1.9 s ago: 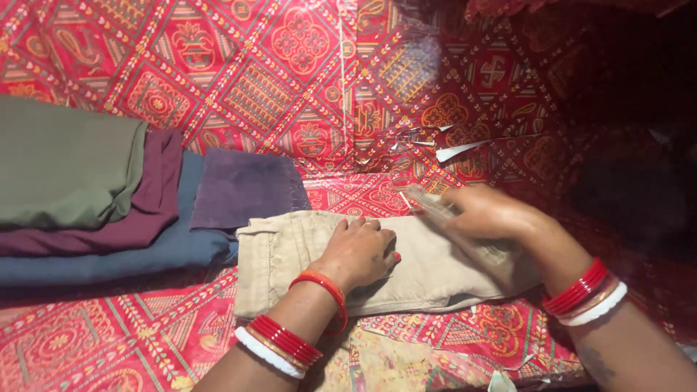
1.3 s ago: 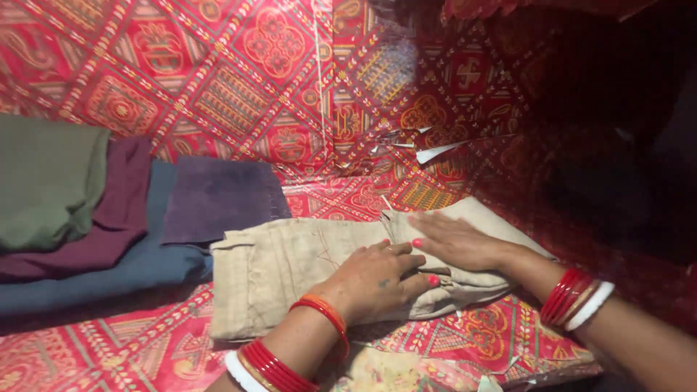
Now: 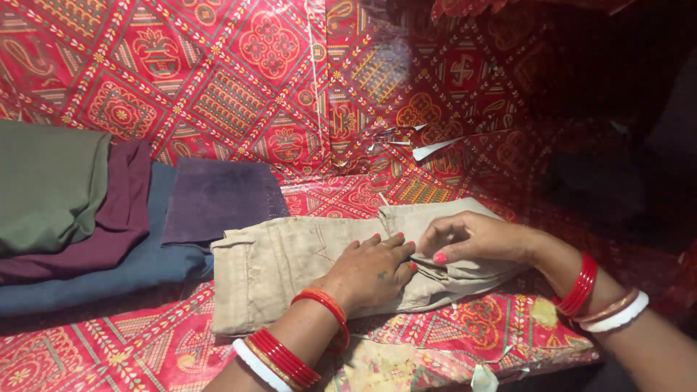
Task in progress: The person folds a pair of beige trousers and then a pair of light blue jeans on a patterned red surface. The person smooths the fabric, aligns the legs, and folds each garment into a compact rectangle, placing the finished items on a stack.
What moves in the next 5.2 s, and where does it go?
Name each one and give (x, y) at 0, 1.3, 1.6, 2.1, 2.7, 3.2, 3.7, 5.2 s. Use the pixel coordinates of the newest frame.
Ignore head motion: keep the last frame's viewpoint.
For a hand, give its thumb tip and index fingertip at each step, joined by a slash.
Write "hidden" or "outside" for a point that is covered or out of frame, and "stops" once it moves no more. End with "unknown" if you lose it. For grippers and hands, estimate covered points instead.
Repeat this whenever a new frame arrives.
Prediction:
beige trousers: (365, 259) (362, 263) (375, 265) (383, 265) (399, 251) (455, 242) (449, 242) (435, 255)
left hand: (411, 270)/(411, 245) (427, 272)/(401, 237) (398, 257)/(387, 221) (244, 260)/(197, 272) (299, 198)/(300, 196) (479, 186)/(468, 195) (471, 240)/(445, 213) (387, 227)/(369, 216)
right hand: (442, 263)/(427, 253) (438, 253)/(437, 270) (418, 270)/(401, 234) (416, 271)/(396, 234) (419, 247)/(403, 232) (485, 165)/(453, 183) (471, 207)/(450, 186) (449, 214)/(445, 203)

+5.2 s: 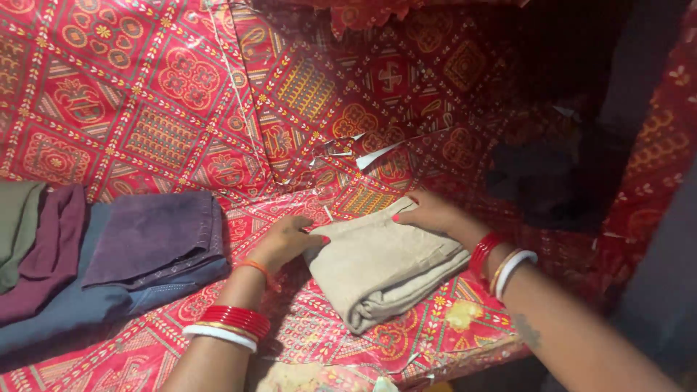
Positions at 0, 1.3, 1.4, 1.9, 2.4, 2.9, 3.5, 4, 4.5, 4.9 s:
beige trousers: (384, 261) (363, 262) (360, 263) (361, 261) (372, 269) (374, 268) (378, 268) (380, 271) (391, 265) (341, 219)
left hand: (328, 239)/(315, 230) (390, 256)/(369, 220) (387, 254)/(367, 223) (331, 232)/(316, 235) (322, 227)/(304, 240) (356, 243)/(337, 214) (354, 245)/(333, 221) (342, 232)/(315, 217) (358, 234)/(319, 194) (305, 191)/(261, 128)
right hand: (395, 219)/(395, 207) (372, 216)/(370, 200) (369, 224)/(366, 203) (369, 225)/(366, 203) (373, 210)/(368, 187) (368, 220)/(363, 203) (384, 211)/(391, 212) (386, 213)/(393, 213) (388, 210)/(396, 214) (368, 182)/(356, 188)

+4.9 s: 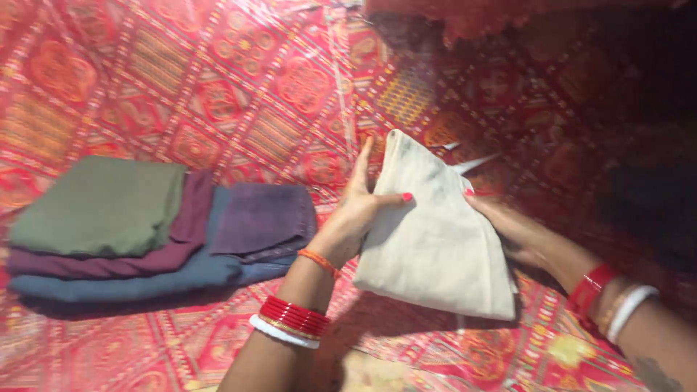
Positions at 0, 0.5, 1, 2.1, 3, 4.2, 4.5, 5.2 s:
beige trousers: (433, 234) (220, 181) (214, 214) (215, 214) (207, 210) stops
left hand: (406, 203)/(368, 140) (214, 163)/(196, 132) (198, 204)/(193, 185) (262, 209)/(242, 184) (221, 201)/(194, 182) (213, 198)/(187, 179) (214, 199)/(191, 175) (257, 233)/(244, 216)
right hand: (464, 200)/(448, 205) (299, 169)/(294, 158) (280, 206)/(288, 182) (261, 204)/(261, 188) (256, 206)/(260, 188) (252, 247)/(246, 221) (307, 260)/(302, 224) (328, 281)/(324, 257)

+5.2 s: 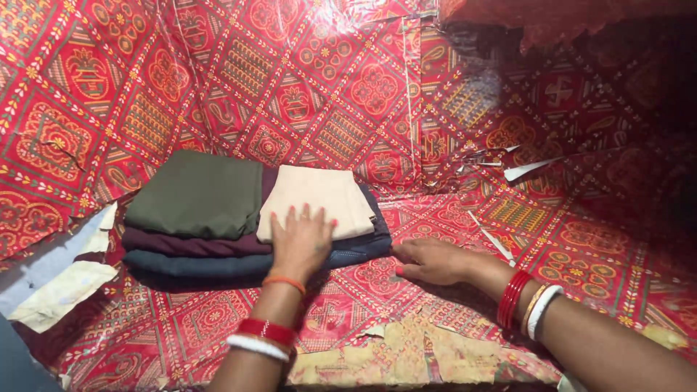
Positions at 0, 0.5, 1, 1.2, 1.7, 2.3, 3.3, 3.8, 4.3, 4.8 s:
left hand: (336, 224)/(321, 209) (396, 310)/(385, 281) (395, 320)/(378, 293) (396, 322)/(376, 303) (396, 342)/(380, 332) outside/(378, 346) outside outside outside outside
right hand: (399, 272)/(392, 251) (402, 277)/(394, 253) (403, 276)/(393, 254) (408, 280)/(400, 257) (503, 352)/(486, 309) (525, 363)/(510, 320) outside outside outside outside

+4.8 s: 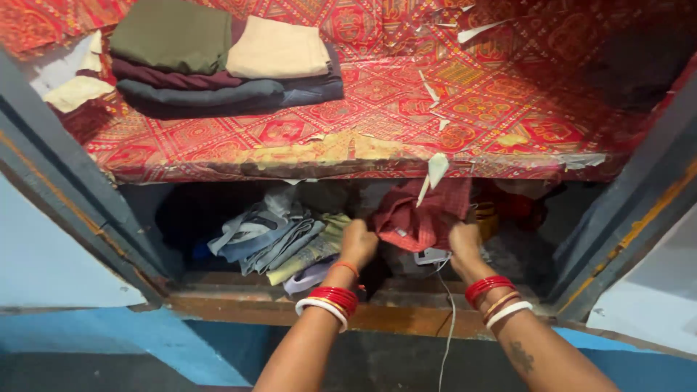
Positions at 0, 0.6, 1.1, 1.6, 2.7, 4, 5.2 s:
light blue jeans: (253, 234) (253, 234) (260, 212) (294, 217) (432, 167) (507, 201) (405, 38)
red checked shirt: (419, 216) (425, 245) (423, 242) (424, 243) (428, 250) stops
left hand: (371, 232)/(370, 224) (249, 248)/(245, 237) (244, 208)/(243, 208) (265, 198)/(273, 194) (433, 47)/(433, 50) (432, 149)/(429, 151) outside
right hand: (442, 218)/(448, 203) (428, 253)/(434, 247) (432, 253)/(437, 256) (440, 252)/(453, 242) (457, 212)/(446, 213) (571, 210)/(547, 203) outside

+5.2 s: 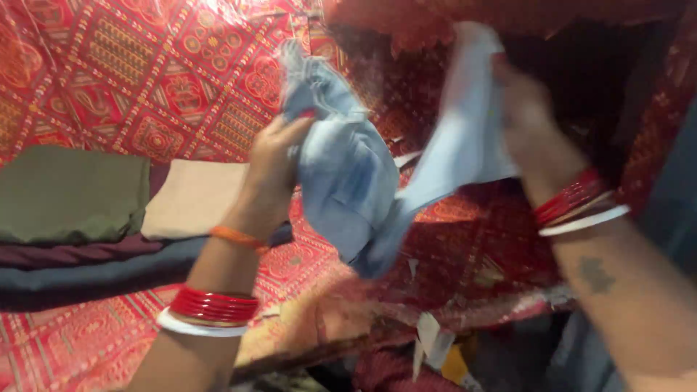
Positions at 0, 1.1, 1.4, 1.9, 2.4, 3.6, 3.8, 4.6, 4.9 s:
light blue jeans: (365, 185) (355, 249) (345, 226) (322, 255) (338, 263) (336, 263) (337, 257) (331, 238) (319, 214)
left hand: (308, 117)/(320, 114) (282, 213)/(270, 200) (263, 182)/(254, 170) (242, 316)/(247, 294) (294, 225)/(282, 210) (304, 196)/(293, 193) (303, 191)/(291, 189) (243, 231)/(233, 220) (210, 189)/(208, 180)
right hand: (492, 64)/(470, 67) (402, 221)/(399, 215) (402, 200)/(403, 196) (427, 198)/(433, 207) (414, 189)/(414, 199) (450, 195)/(451, 192) (453, 175)/(457, 170) (457, 124)/(466, 118) (488, 108)/(493, 96)

